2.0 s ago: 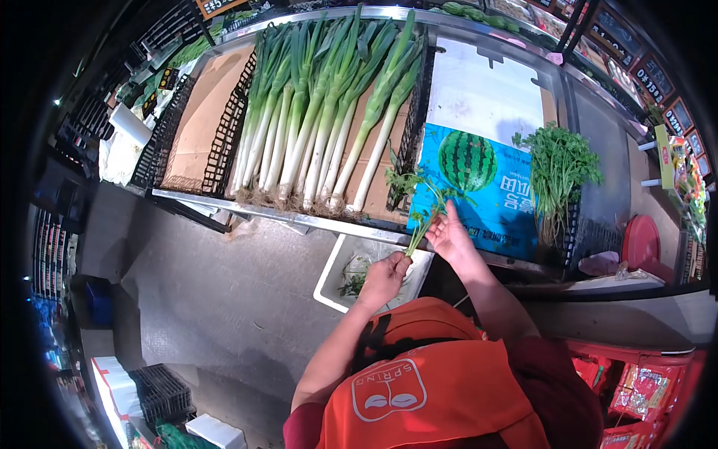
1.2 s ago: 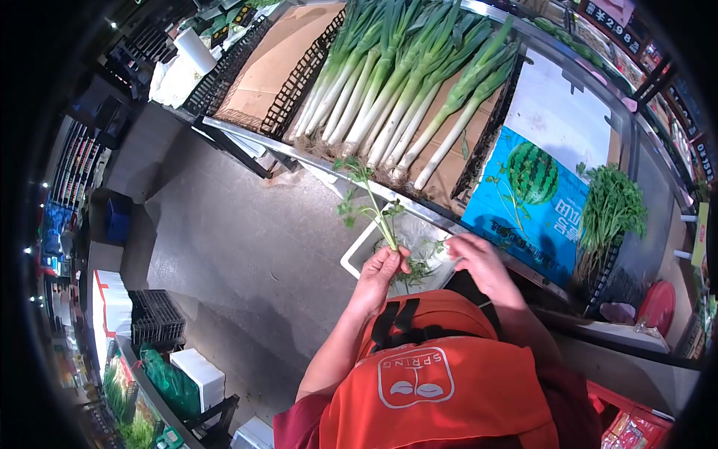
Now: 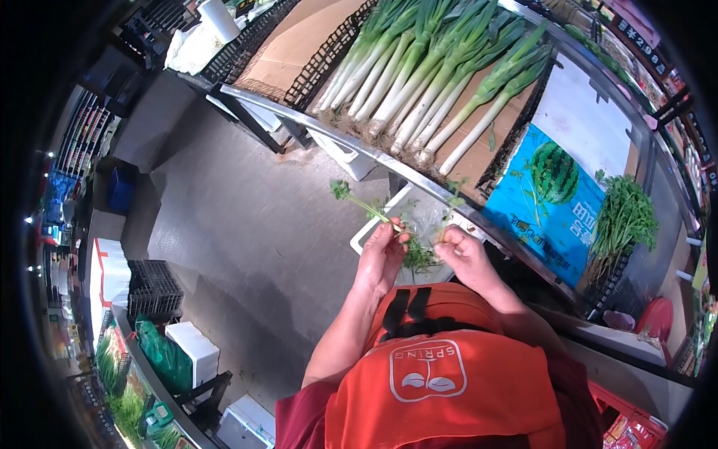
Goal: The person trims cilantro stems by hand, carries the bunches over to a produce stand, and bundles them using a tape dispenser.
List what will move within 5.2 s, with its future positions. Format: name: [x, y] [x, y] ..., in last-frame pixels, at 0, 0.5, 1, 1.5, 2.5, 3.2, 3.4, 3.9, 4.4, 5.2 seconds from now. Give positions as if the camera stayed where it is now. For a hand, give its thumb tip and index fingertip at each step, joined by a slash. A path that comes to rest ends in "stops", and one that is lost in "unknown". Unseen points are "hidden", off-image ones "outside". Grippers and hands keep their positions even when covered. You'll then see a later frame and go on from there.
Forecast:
thick cilantro sprig: [371, 210] [370, 201] [416, 207] [424, 216] [428, 240] [454, 240] [488, 227] hidden hidden hidden
thin cilantro sprig: [534, 199] [534, 199] [534, 199] [534, 199] [534, 199] [534, 199] [534, 199] [534, 199] [534, 199] [449, 203]
left hand: [387, 225]/[397, 221] [399, 232]/[407, 231] [422, 242]/[422, 232] [408, 224]/[418, 223] [432, 243]/[428, 237] [446, 236]/[445, 232] [420, 215]/[416, 207] [430, 228]/[430, 223] [440, 232]/[441, 228] [468, 234]/[468, 227]
right hand: [436, 248]/[443, 250] [454, 220]/[454, 213] [432, 239]/[434, 242] [445, 246]/[437, 248] [464, 262]/[461, 254] [490, 263]/[488, 254] [523, 252]/[523, 245] [638, 234]/[641, 236] [561, 224]/[563, 222] [484, 249]/[488, 248]

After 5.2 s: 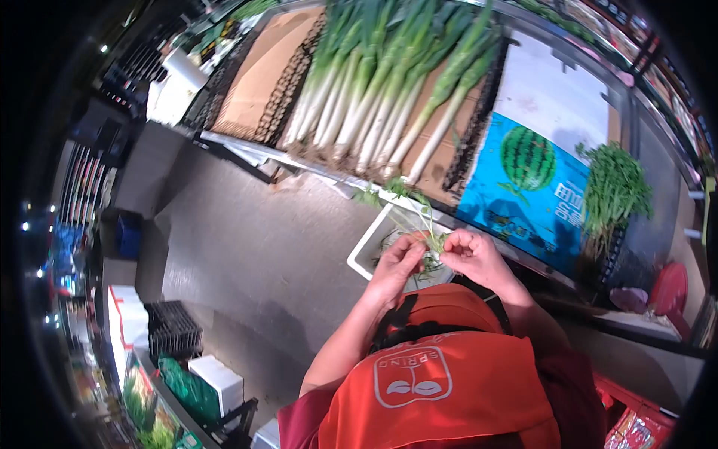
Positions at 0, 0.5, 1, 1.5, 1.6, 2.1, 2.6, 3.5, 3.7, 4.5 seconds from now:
thin cilantro sprig: [413, 213] [384, 234] [380, 240] [382, 236] [382, 235] [371, 240] [377, 251] [365, 239] [357, 234] [393, 209]
left hand: [422, 245]/[426, 237] [390, 255]/[401, 251] [362, 249]/[371, 245] [356, 248]/[369, 238] [361, 247]/[375, 236] [383, 254]/[390, 249] [390, 267]/[390, 264] [372, 254]/[381, 252] [346, 241]/[355, 235] [361, 248]/[364, 240]
right hand: [441, 257]/[446, 255] [409, 271]/[409, 264] [410, 273]/[413, 268] [408, 271]/[409, 265] [407, 272]/[408, 266] [398, 259]/[399, 248] [378, 256]/[382, 252] [391, 269]/[394, 258] [390, 271]/[396, 272] [428, 243]/[425, 239]

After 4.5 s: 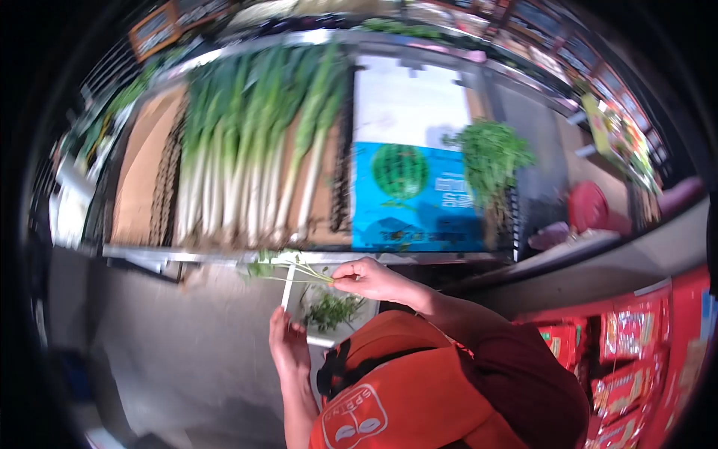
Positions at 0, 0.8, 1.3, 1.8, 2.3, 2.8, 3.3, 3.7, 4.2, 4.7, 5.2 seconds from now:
large bunch of cilantro with roots: [491, 168] [494, 167] [482, 164] [490, 152] [314, 245] [231, 341] [249, 367] [249, 377] [250, 391] [239, 386] [236, 363]
left hand: [280, 316]/[279, 307] [329, 285]/[328, 280] [329, 287]/[326, 283] [339, 275]/[334, 272] [363, 261]/[351, 241] [242, 349]/[249, 338] [251, 376]/[254, 366] [253, 386]/[253, 374] [254, 401]/[252, 388] [245, 395]/[243, 382] [237, 376]/[237, 362]
right hand: [335, 286]/[332, 284] [499, 182]/[517, 177] [466, 187]/[496, 176] [485, 170]/[482, 163] [368, 272]/[356, 237] [440, 214]/[444, 204] [412, 231]/[407, 228] [418, 245]/[413, 237] [398, 244]/[381, 243] [373, 245]/[369, 243] [367, 266]/[372, 263]

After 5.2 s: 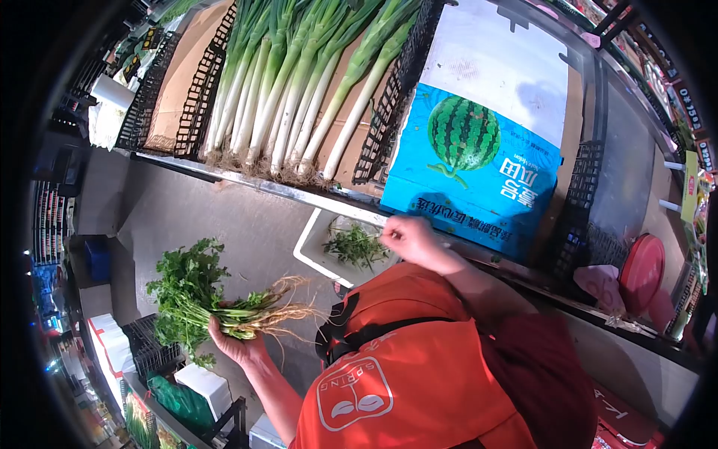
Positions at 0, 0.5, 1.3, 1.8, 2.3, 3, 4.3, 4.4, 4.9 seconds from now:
right hand: [382, 239]/[390, 237] [434, 219]/[427, 218] [442, 203]/[439, 201] [438, 215]/[424, 200] [419, 214]/[413, 212] [423, 197]/[429, 195] [564, 174]/[565, 154] [565, 157]/[560, 146] [553, 198]/[555, 179]

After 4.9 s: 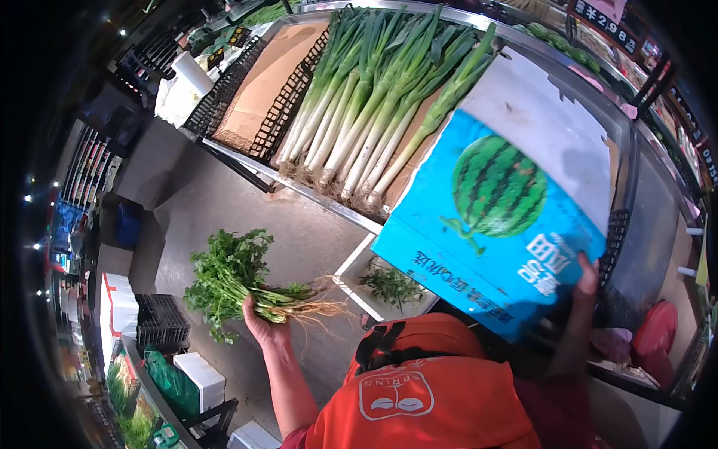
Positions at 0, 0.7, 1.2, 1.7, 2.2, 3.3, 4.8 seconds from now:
large bunch of cilantro with roots: [249, 292] [258, 292] [255, 294] [251, 285] [224, 339] [180, 413] [143, 448]
flattened blue and white watermelon carton: [522, 189] [507, 191] [526, 193] [503, 176] [506, 168] [506, 168] hidden
left hand: [247, 296]/[253, 287] [251, 297]/[255, 287] [248, 298]/[255, 289] [250, 300]/[255, 294] [235, 346]/[237, 341] [190, 420]/[192, 414] [151, 442]/[155, 441]
right hand: [578, 254]/[582, 238] [567, 254]/[572, 242] [583, 234]/[578, 226] [548, 208]/[562, 199] [457, 218]/[464, 207] [205, 329]/[206, 326] [161, 443]/[161, 444]

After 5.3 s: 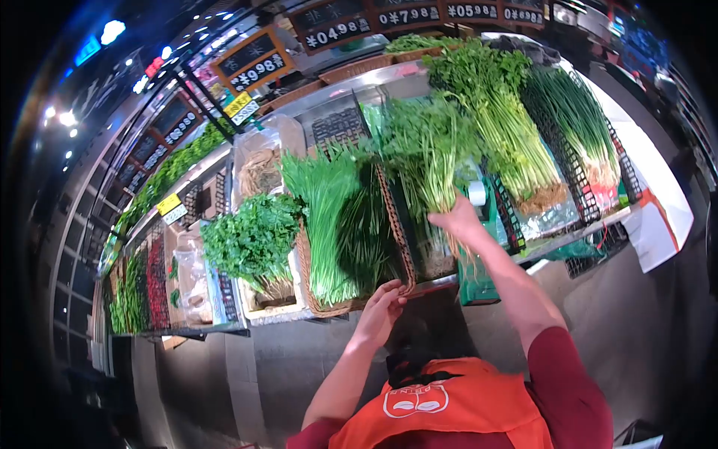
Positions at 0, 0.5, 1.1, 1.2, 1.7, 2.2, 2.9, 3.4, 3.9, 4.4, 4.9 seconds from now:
large bunch of cilantro with roots: [438, 174] [413, 177] [415, 169] stops
small handful of cilantro: hidden hidden hidden hidden [433, 169] [406, 201] [369, 209] [382, 205] [396, 206] [415, 183] [342, 151]
left hand: [394, 291]/[398, 281] [334, 264]/[338, 258] [360, 241]/[365, 236] [366, 240]/[371, 235] [368, 239]/[373, 234] [406, 241]/[416, 208] [352, 228]/[356, 228] [372, 208]/[374, 199] [418, 198]/[422, 173] [426, 191]/[444, 167] [330, 110]/[335, 128]
right hand: [432, 215]/[448, 188] [416, 211]/[437, 191] [434, 191]/[438, 190] [437, 180]/[438, 181] [434, 175]/[440, 170] [419, 245]/[422, 238] [411, 204]/[419, 195] [430, 183]/[431, 190] [441, 175]/[445, 185] [439, 188]/[436, 192] [423, 216]/[422, 193]

